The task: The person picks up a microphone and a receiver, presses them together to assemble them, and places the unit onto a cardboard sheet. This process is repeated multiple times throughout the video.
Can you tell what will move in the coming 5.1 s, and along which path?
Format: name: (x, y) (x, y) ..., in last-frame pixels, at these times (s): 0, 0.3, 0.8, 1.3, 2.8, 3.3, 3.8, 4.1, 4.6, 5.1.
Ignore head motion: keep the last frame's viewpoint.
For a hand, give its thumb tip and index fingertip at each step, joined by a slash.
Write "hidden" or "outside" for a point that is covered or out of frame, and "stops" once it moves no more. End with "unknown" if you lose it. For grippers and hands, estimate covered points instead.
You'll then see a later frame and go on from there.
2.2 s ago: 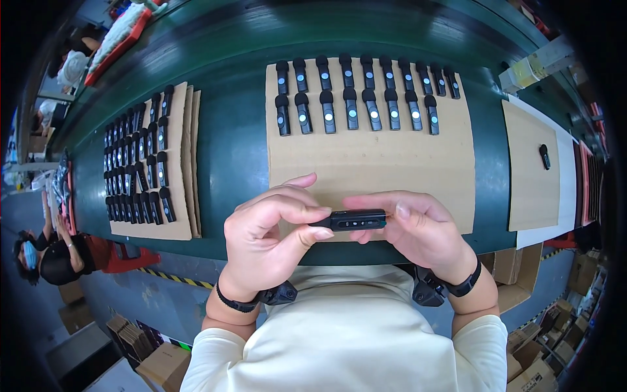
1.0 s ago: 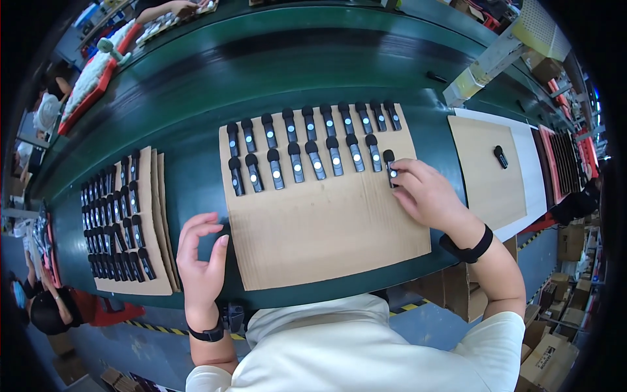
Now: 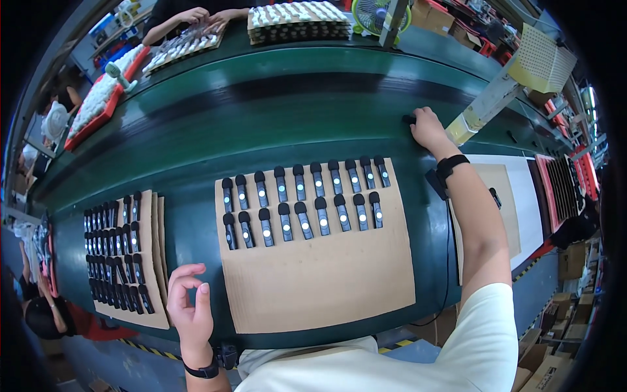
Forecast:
black clip-on microphone: (412, 121) (407, 122) (337, 321) (279, 350) (293, 338) (388, 233) (392, 207) stops
black clip-on microphone: hidden hidden hidden hidden (412, 132) (412, 132) (412, 132) (412, 132) (393, 116) (396, 251)
left hand: (204, 284)/(201, 287) (217, 289)/(213, 292) (277, 320)/(270, 305) (292, 344)/(286, 324) (299, 334)/(294, 319) (239, 295)/(230, 275) (205, 277)/(203, 264) (205, 272)/(204, 260) (202, 282)/(202, 272) (227, 298)/(224, 289)
right hand: (412, 121)/(415, 113) (411, 130)/(412, 122) (348, 312)/(342, 293) (302, 336)/(298, 320) (302, 334)/(297, 326) (397, 239)/(394, 229) (400, 228)/(401, 222) (408, 204)/(409, 196) (400, 119)/(401, 107) (415, 243)/(416, 227)

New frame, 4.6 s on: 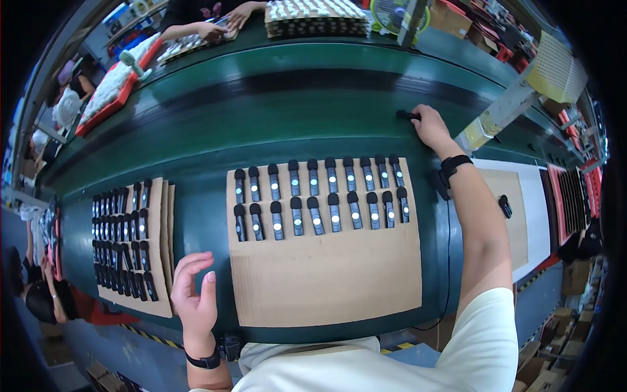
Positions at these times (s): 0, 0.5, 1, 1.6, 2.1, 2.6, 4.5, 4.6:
black clip-on microphone: (409, 116) (412, 249) (279, 348) (277, 348) (275, 344) (277, 341) (244, 258) (244, 258)
left hand: (208, 273)/(208, 263) (232, 291)/(230, 282) (292, 335)/(288, 315) (285, 337)/(286, 326) (289, 338)/(288, 323) (292, 337)/(291, 324) (243, 284)/(235, 268) (242, 283)/(234, 268)
right hand: (415, 119)/(416, 107) (425, 245)/(427, 229) (311, 328)/(309, 317) (308, 337)/(307, 321) (307, 335)/(304, 324) (309, 335)/(308, 320) (427, 216)/(428, 202) (430, 199)/(432, 185)

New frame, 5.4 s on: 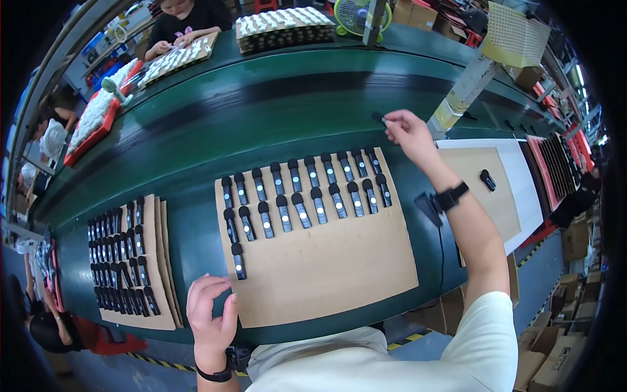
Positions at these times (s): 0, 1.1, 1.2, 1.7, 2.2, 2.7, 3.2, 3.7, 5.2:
black clip-on microphone: (383, 121) (290, 318) (288, 318) (290, 316) (294, 312) (261, 286) (257, 263) (254, 258) (254, 258)
black clip-on microphone: (488, 180) (488, 180) (488, 180) (488, 180) (488, 180) (488, 180) (488, 180) (488, 180) (319, 299)
left hand: (230, 296)/(225, 287) (297, 324)/(288, 306) (294, 324)/(286, 307) (296, 322)/(288, 306) (300, 316)/(294, 301) (255, 300)/(245, 281) (252, 291)/(224, 254) (247, 291)/(225, 255) (303, 317)/(309, 299)
right hand: (387, 126)/(386, 120) (304, 320)/(300, 303) (304, 320)/(301, 302) (302, 318)/(304, 302) (307, 318)/(302, 302) (278, 295)/(270, 280) (276, 284)/(263, 274) (334, 257)/(328, 239) (337, 311)/(324, 285)

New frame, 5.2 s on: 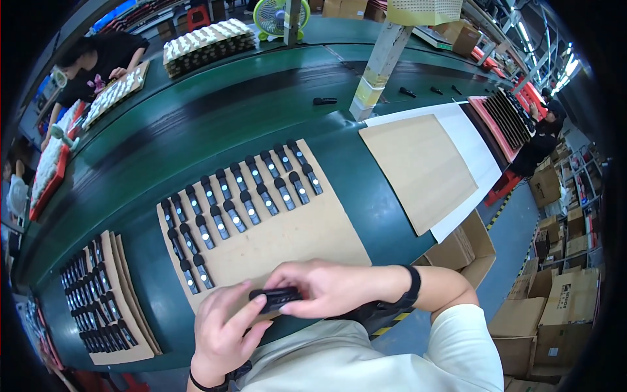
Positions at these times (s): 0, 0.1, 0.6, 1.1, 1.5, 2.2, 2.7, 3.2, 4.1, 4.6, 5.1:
black clip-on microphone: (273, 300) (259, 315) (224, 323) (221, 323) (219, 323) (219, 325) (221, 323) (227, 316) (211, 276) (217, 268) (213, 268)
black clip-on microphone: (279, 293) (272, 307) (268, 298) (258, 304) (257, 303) (259, 306) (256, 304) (242, 309) (229, 264) (235, 259) (230, 259)
left hand: (257, 319)/(254, 300) (258, 327)/(254, 309) (234, 329)/(223, 315) (232, 332)/(220, 316) (228, 330)/(218, 316) (231, 331)/(220, 318) (233, 328)/(224, 313) (239, 321)/(228, 302) (220, 290)/(216, 285) (231, 288)/(230, 281) (217, 305)/(210, 294)
right hand: (288, 307)/(270, 284) (275, 326)/(256, 304) (277, 311)/(266, 295) (272, 309)/(263, 295) (270, 310)/(264, 295) (269, 313)/(264, 300) (274, 310)/(266, 293) (254, 317)/(242, 296) (253, 271)/(240, 264) (263, 273)/(250, 268) (294, 236)/(278, 222)

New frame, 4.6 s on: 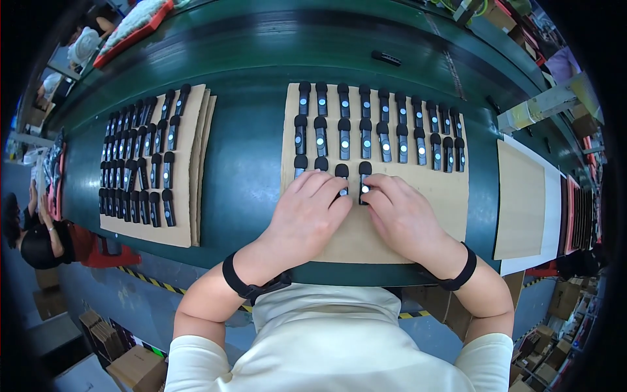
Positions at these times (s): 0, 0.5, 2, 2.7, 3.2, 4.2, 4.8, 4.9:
black clip-on microphone: (386, 58) (386, 58) (322, 43) (333, 247) (347, 250) (349, 253) (363, 251) (362, 248)
black clip-on microphone: (493, 103) (493, 103) (487, 189) (418, 245) (410, 248) (410, 249) (400, 249) (401, 249)
left hand: (338, 210)/(345, 202) (325, 222)/(330, 208) (313, 47)/(317, 44) (326, 260)/(322, 235) (338, 259)/(337, 239) (342, 263)/(342, 244) (354, 258)/(358, 239) (357, 258)/(362, 236)
right hand: (376, 211)/(371, 200) (432, 196)/(429, 175) (470, 212)/(478, 196) (399, 257)/(406, 238) (394, 258)/(402, 238) (394, 258)/(401, 241) (394, 256)/(400, 235) (388, 257)/(396, 234)

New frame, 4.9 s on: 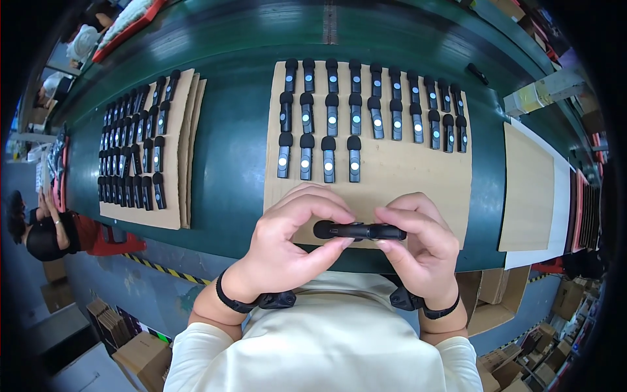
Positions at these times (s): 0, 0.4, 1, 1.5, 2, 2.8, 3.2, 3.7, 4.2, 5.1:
black clip-on microphone: (341, 230) (351, 229) (377, 206) (383, 167) (380, 160) stops
black clip-on microphone: (385, 232) (374, 230) (407, 198) (400, 173) (400, 163) stops
black clip-on microphone: (477, 73) (477, 73) (477, 73) (477, 73) (477, 73) (429, 43) (436, 175) (411, 222) (415, 221) (427, 170)
left hand: (341, 241)/(345, 217) (349, 246)/(354, 212) (363, 216)/(373, 203) (370, 208)/(378, 194) (370, 191)/(380, 178) (328, 202)/(331, 188) (357, 218)/(361, 193) (363, 237)/(369, 213) (369, 236)/(370, 212) (308, 218)/(311, 199)
right hand: (376, 241)/(383, 216) (369, 240)/(381, 216) (410, 209)/(416, 194) (405, 201)/(405, 189) (423, 176)/(422, 154) (431, 59)/(432, 50) (419, 204)/(428, 185) (380, 236)/(395, 214) (386, 238)/(400, 216) (420, 202)/(422, 187)

